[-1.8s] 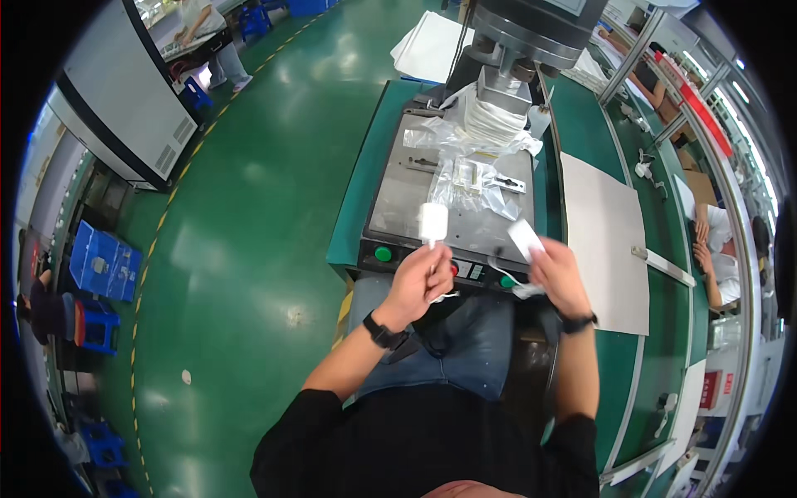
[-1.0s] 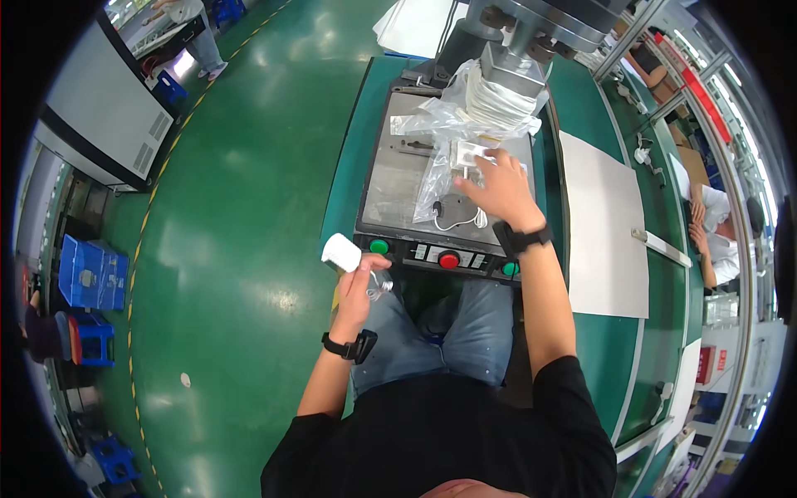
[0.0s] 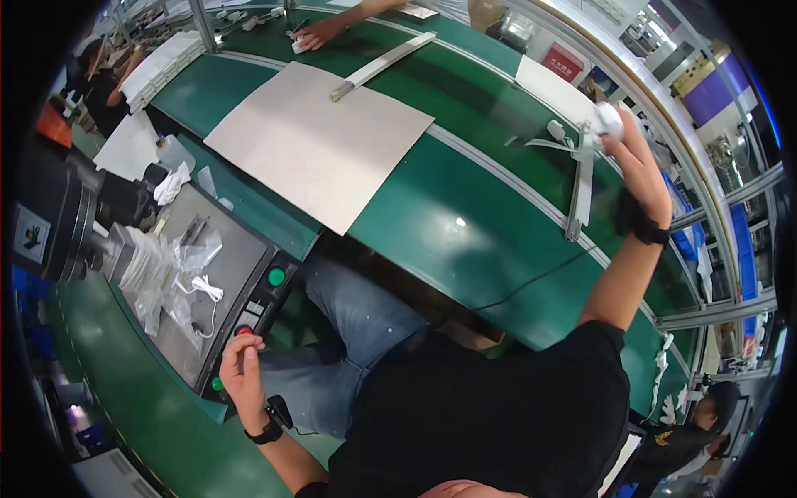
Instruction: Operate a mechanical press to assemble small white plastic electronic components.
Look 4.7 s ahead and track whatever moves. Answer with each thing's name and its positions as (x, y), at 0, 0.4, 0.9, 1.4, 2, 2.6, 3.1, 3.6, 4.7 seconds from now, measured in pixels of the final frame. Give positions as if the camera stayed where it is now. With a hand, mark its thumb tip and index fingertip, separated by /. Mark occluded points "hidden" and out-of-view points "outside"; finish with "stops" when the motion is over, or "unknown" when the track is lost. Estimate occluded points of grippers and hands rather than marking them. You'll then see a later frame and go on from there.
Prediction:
white charger with cable: (174, 275) (174, 275) (174, 275) (171, 271) (220, 391) (214, 402) (200, 393) (221, 355) hidden
white charger with cable: (557, 131) (557, 131) (503, 142) (393, 175) (177, 256) (174, 270) stops
left hand: (252, 349)/(255, 340) (246, 345)/(251, 342) (201, 304)/(199, 296) (174, 284)/(182, 277) (236, 396)/(256, 393) (230, 400)/(241, 389) (216, 393)/(226, 380) (249, 366)/(253, 361) (275, 341)/(282, 345)
right hand: (606, 147)/(604, 121) (601, 165)/(606, 156) (547, 100)/(546, 106) (409, 173)/(398, 173) (182, 275)/(184, 266) (187, 294)/(176, 268) (278, 259)/(288, 276) (259, 378)/(227, 358) (560, 120)/(558, 120)

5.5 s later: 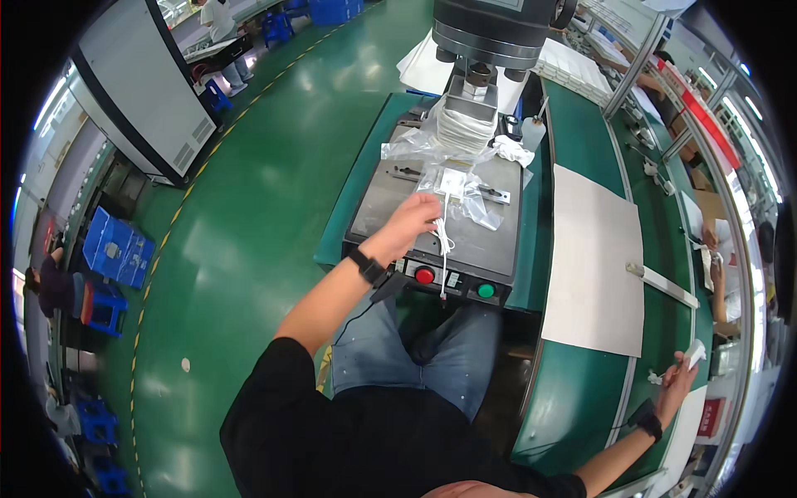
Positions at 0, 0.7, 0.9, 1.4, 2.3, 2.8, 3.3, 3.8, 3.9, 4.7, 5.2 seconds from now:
white charger with cable: (452, 183) (360, 259) (323, 288) (330, 263) (428, 267) outside hidden hidden hidden hidden hidden
white charger with cable: (695, 354) (463, 184) (463, 183) (456, 186) hidden hidden (452, 182) (452, 182) (452, 182) (452, 182) (375, 223)
white charger with cable: hidden hidden hidden hidden hidden (675, 367) (675, 367) (668, 372) (670, 374) (652, 342) (458, 182)
left hand: (436, 207)/(439, 204) (379, 286)/(372, 295) (345, 297)/(346, 312) (349, 277)/(358, 285) (424, 307)/(432, 288) (450, 334)/(457, 334) (455, 336)/(454, 333) (401, 328)/(401, 328) (401, 322)/(399, 323) (448, 205)/(449, 206) (385, 251)/(405, 252)
right hand: (688, 361)/(689, 350) (466, 197)/(466, 197) (452, 194)/(461, 185) (442, 206)/(454, 188) (419, 297)/(430, 267) outside (681, 420)/(675, 420) (663, 379)/(673, 367) (667, 381)/(675, 370) (637, 369)/(638, 354) (461, 198)/(463, 189)

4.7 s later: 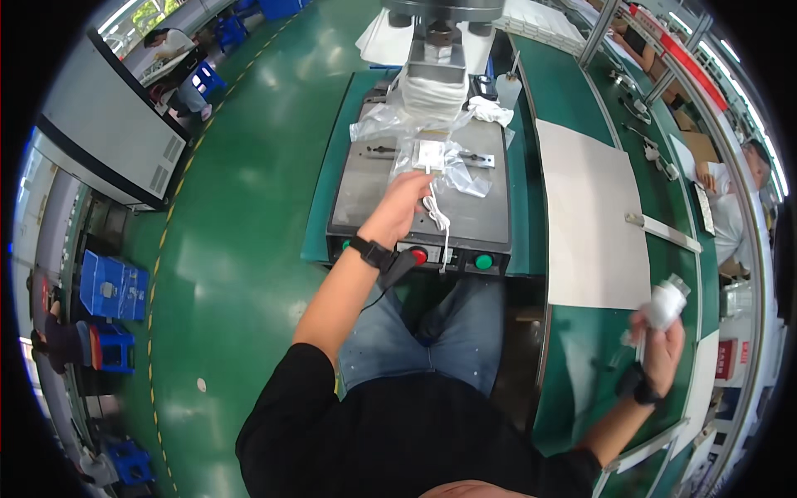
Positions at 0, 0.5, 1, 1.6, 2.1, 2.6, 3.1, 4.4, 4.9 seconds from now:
white charger with cable: (430, 154) (353, 211) (309, 282) (320, 240) (308, 232) (336, 199) (366, 166) (379, 167) (407, 215)
white charger with cable: (666, 303) (435, 153) (430, 154) (430, 155) (430, 155) (430, 155) (430, 155) (430, 155) (454, 210)
left hand: (429, 178)/(430, 179) (369, 239)/(391, 236) (333, 286)/(357, 287) (344, 246)/(362, 251) (338, 241)/(352, 238) (379, 204)/(376, 173) (395, 172)/(402, 162) (413, 174)/(428, 179) (437, 232)/(451, 249)
right hand: (652, 329)/(650, 311) (441, 168)/(442, 158) (424, 181)/(437, 154) (489, 252)/(475, 269) (390, 307)/(393, 287) (690, 336)/(679, 332) (703, 349)/(689, 344) (675, 289)/(656, 302) (513, 275)/(513, 273)

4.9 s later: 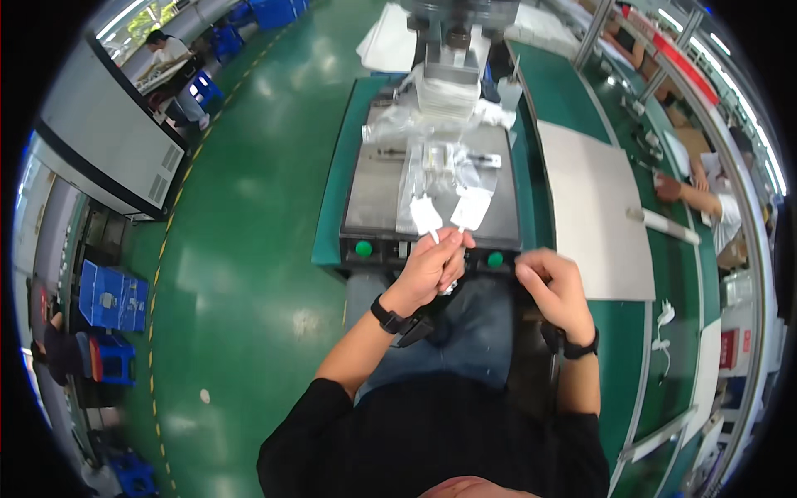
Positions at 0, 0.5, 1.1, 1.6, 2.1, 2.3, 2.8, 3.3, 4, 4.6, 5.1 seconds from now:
white charger with cable: (425, 214) (403, 250) (402, 240) (652, 342) hidden hidden hidden hidden hidden hidden hidden
white charger with cable: (471, 208) (471, 244) (417, 257) (628, 348) hidden hidden hidden hidden hidden hidden hidden
white charger with cable: (666, 312) (666, 312) (666, 312) (666, 312) (666, 312) (666, 312) (693, 299) (451, 157) (443, 158) stops
left hand: (453, 230)/(467, 246) (454, 268)/(460, 257) (437, 267)/(446, 276) (467, 374)/(497, 361) (481, 354)/(492, 352) (483, 356)/(491, 352) (446, 287)/(450, 291) (371, 237)/(365, 231) (363, 253)/(344, 224) (353, 246)/(335, 223) (346, 244)/(332, 220)
right hand: (528, 268)/(527, 267) (475, 259)/(465, 239) (446, 274)/(443, 240) (639, 367)/(641, 351) (687, 452)/(681, 459) (673, 356)/(672, 366) (681, 304)/(689, 294) (456, 173)/(455, 178) (429, 181)/(441, 155) (480, 252)/(481, 258) (697, 309)/(692, 301)

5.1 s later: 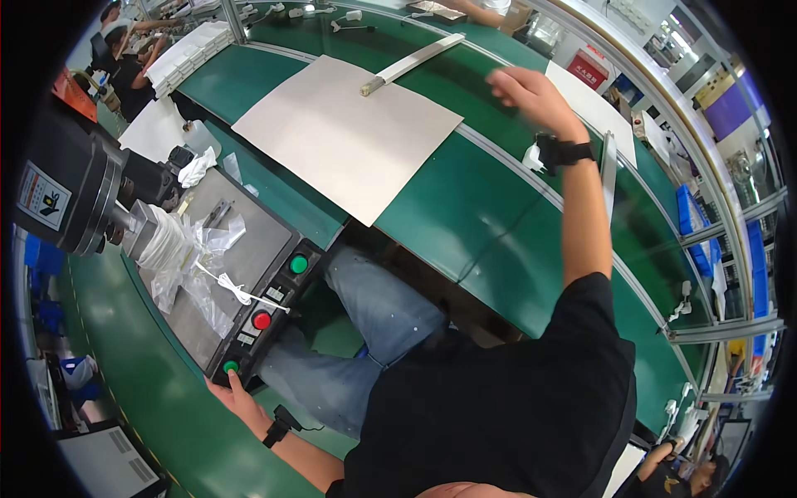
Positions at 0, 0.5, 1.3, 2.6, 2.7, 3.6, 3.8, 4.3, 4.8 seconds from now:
white charger with cable: (193, 258) (193, 258) (208, 334) (212, 368) (211, 368) (657, 194) hidden hidden hidden
white charger with cable: (533, 157) (534, 144) (201, 238) (191, 254) stops
white charger with cable: hidden hidden hidden (512, 133) (512, 133) (512, 133) (512, 133) (507, 118) (295, 251)
left hand: (228, 373)/(205, 369) (212, 330)/(210, 319) (238, 332)/(251, 337) (235, 365)/(244, 355) (234, 366)/(244, 357) (257, 341)/(265, 337) (251, 351)/(258, 345) (255, 333)/(263, 327) (199, 261)/(211, 253)
right hand: (500, 84)/(489, 84) (547, 147)/(539, 135) (217, 244)/(226, 249) (302, 276)/(307, 279) (299, 282)/(305, 281) (656, 203)/(659, 190) (627, 201)/(628, 194) (514, 125)/(512, 120) (352, 226)/(358, 221)

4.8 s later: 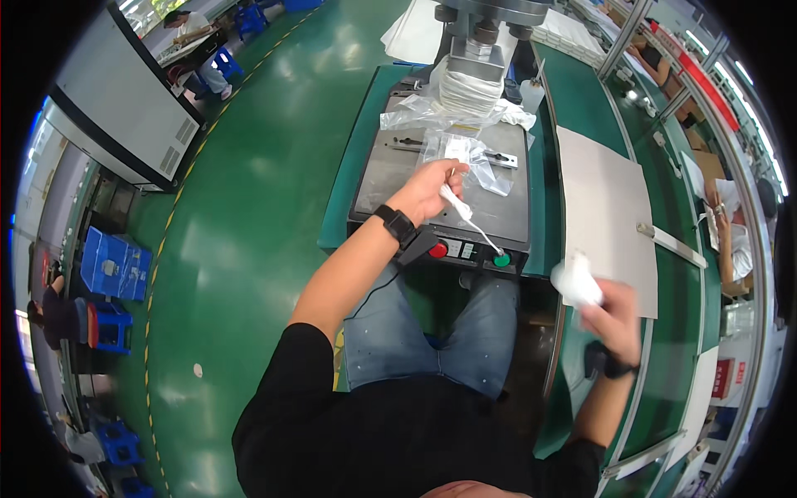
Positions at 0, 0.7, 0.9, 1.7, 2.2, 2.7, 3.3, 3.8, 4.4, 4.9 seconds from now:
white charger with cable: (457, 149) (369, 258) (363, 248) (372, 217) (708, 374) hidden hidden hidden hidden hidden
white charger with cable: (575, 280) (458, 149) (458, 148) hidden hidden (461, 149) (461, 149) (456, 151) (381, 239) (363, 242)
white charger with cable: hidden hidden hidden (681, 293) (681, 293) (681, 293) (692, 306) (698, 306) (461, 146) (455, 148)
left hand: (453, 160)/(466, 169) (370, 279)/(383, 285) (365, 270)/(378, 274) (374, 240)/(384, 249) (431, 249)/(441, 245) (422, 229)/(429, 233) (425, 205)/(431, 208) (446, 163)/(453, 168) (386, 262)/(400, 268) (371, 265)/(383, 266)
right hand: (587, 302)/(583, 301) (446, 167)/(459, 153) (442, 170)/(459, 151) (449, 263)/(459, 240) (692, 403)/(711, 362) (686, 428)/(686, 427) (681, 304)/(678, 305) (659, 328)/(654, 297) (458, 155)/(464, 153) (448, 170)/(459, 146)

